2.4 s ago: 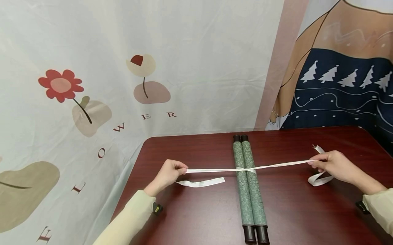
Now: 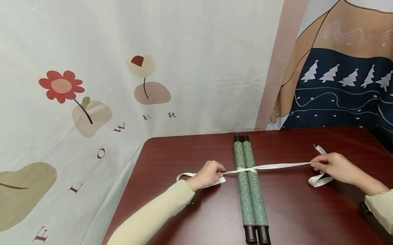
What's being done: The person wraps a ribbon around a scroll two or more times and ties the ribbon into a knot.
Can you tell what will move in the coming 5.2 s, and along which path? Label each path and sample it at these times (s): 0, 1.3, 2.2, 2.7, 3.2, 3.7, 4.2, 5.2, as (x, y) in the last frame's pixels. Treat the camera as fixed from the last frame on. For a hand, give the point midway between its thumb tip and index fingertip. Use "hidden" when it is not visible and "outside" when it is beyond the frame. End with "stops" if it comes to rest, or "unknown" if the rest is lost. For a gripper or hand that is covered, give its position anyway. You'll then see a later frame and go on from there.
right hand: (307, 165) (305, 166) (310, 167) (323, 154) (313, 150) (276, 142) (241, 148) (238, 147)

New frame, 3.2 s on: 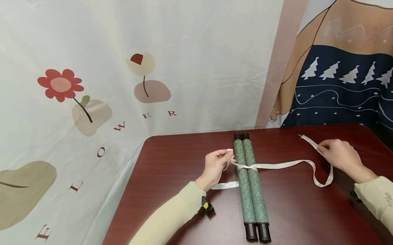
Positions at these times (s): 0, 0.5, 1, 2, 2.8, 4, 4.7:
left hand: (228, 153) (232, 151) (237, 152) (238, 152) (229, 150) (224, 157) (233, 170)
right hand: (313, 148) (277, 140) (241, 146) (238, 145) (239, 150) (241, 144) (241, 143)

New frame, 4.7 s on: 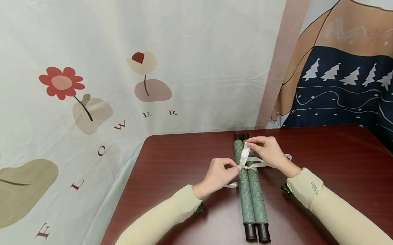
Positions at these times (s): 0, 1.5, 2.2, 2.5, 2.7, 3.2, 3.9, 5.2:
left hand: (233, 170) (245, 172) (238, 155) (240, 155) (241, 155) (239, 155) (236, 153) (234, 154)
right hand: (241, 143) (239, 146) (238, 148) (237, 149) (239, 148) (244, 173) (261, 181) (318, 178)

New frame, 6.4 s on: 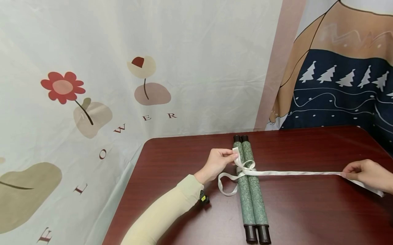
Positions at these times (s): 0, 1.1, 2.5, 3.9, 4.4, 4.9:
left hand: (233, 155) (234, 156) (235, 157) (249, 189) (251, 196) (244, 185)
right hand: (340, 177) (299, 167) (257, 173) (252, 165) (249, 166) (247, 165)

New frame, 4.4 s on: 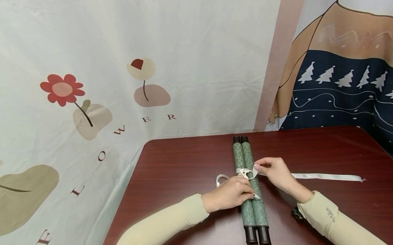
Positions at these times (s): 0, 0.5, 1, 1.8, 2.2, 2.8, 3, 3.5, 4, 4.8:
left hand: (250, 197) (243, 186) (236, 178) (237, 168) (238, 166) (241, 177) (240, 180) (242, 179) (241, 181) (252, 202)
right hand: (249, 167) (246, 166) (246, 169) (245, 169) (240, 170) (242, 170) (241, 170) (239, 163) (235, 171) (236, 169)

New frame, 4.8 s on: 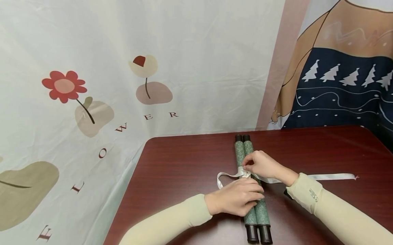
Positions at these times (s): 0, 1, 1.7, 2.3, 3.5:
left hand: (254, 201) (240, 195) (231, 191) (222, 186) unknown
right hand: (238, 168) (253, 153) (261, 150) (267, 153) unknown

